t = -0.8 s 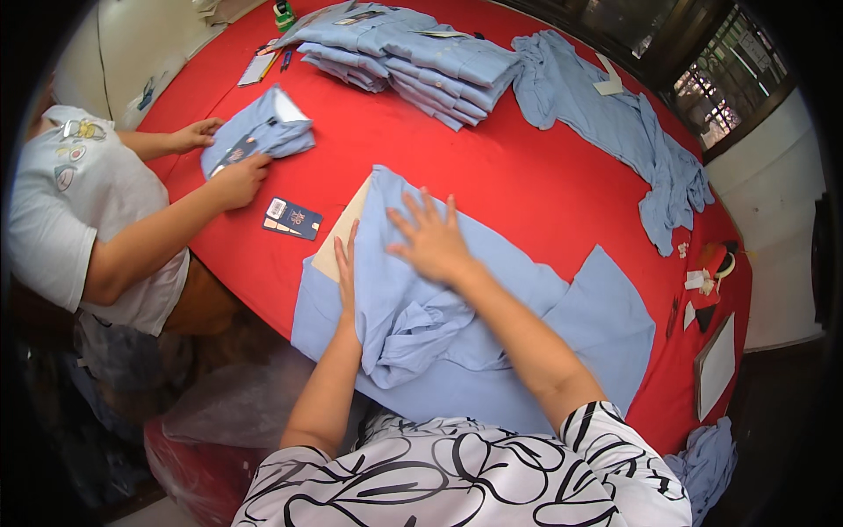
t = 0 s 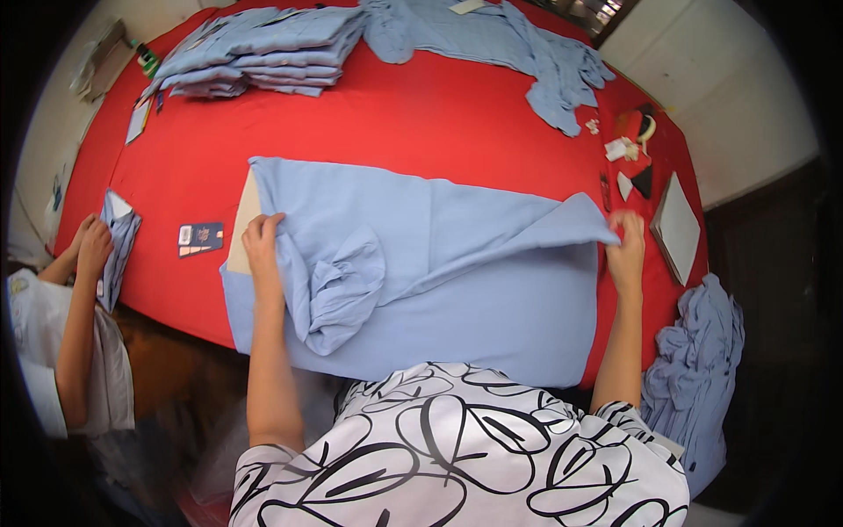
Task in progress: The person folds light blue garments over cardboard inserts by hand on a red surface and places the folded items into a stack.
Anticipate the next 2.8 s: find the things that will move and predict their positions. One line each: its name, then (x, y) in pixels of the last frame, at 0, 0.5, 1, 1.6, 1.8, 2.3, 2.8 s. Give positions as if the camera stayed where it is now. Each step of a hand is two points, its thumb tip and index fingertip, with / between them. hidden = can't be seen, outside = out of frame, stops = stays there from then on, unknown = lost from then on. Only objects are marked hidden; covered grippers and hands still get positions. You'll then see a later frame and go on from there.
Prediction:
light blue shirt: (421, 270) (427, 276) (407, 279) (408, 276) (398, 275) (395, 286) (403, 279)
left hand: (275, 241)/(279, 217) (261, 248)/(284, 213) (281, 246)/(285, 218) (274, 260)/(271, 225) (272, 262)/(269, 227) (278, 267)/(265, 232) (278, 267)/(262, 228)
right hand: (607, 235)/(609, 226) (601, 246)/(601, 242) (614, 218)/(616, 213) (392, 270)/(363, 260) (397, 357)/(385, 350) (520, 264)/(512, 234) (479, 269)/(484, 260)

